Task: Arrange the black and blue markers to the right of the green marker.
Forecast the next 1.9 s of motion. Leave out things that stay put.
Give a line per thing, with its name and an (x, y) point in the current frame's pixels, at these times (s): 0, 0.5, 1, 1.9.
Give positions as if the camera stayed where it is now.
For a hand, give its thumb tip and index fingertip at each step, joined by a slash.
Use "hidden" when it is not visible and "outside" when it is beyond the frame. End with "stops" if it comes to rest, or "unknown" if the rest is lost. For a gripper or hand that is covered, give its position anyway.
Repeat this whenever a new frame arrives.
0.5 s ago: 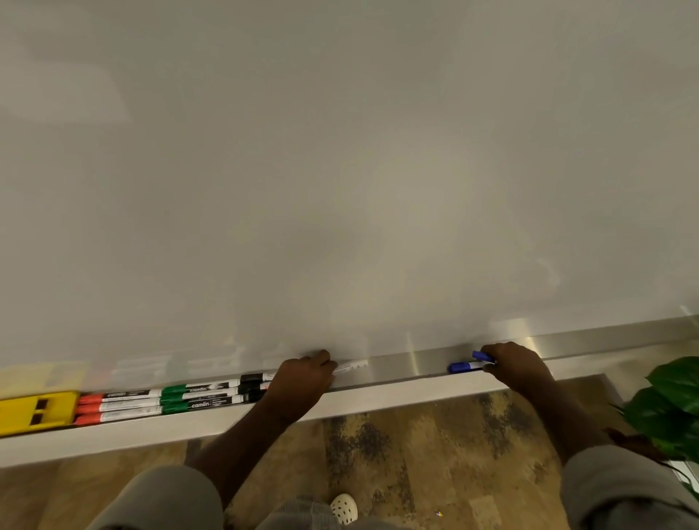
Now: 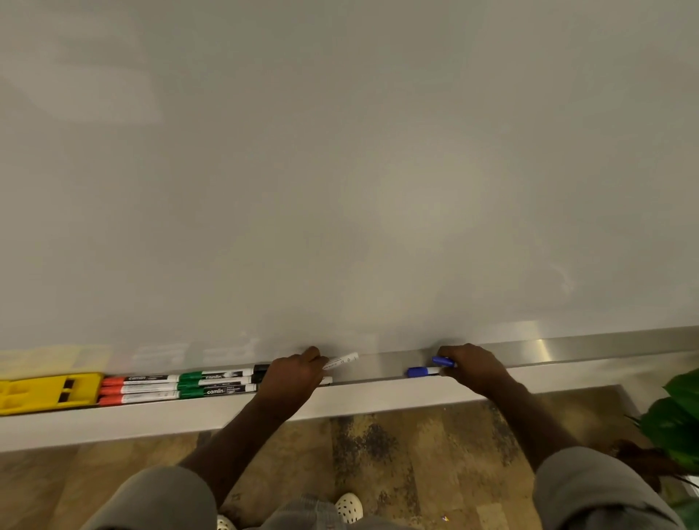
blue-capped white marker: (329, 365) (314, 367) (361, 365) (352, 369)
blue-capped white marker: (436, 370) (362, 377) (364, 376) (354, 378)
blue-capped white marker: (452, 364) (381, 372) (418, 367) (352, 360)
left hand: (315, 378)/(315, 372) (302, 382)/(304, 372) (340, 377)/(346, 372) (281, 394)/(279, 396)
right hand: (442, 371)/(441, 364) (367, 377)/(367, 370) (417, 371)/(407, 360) (354, 379)/(353, 362)

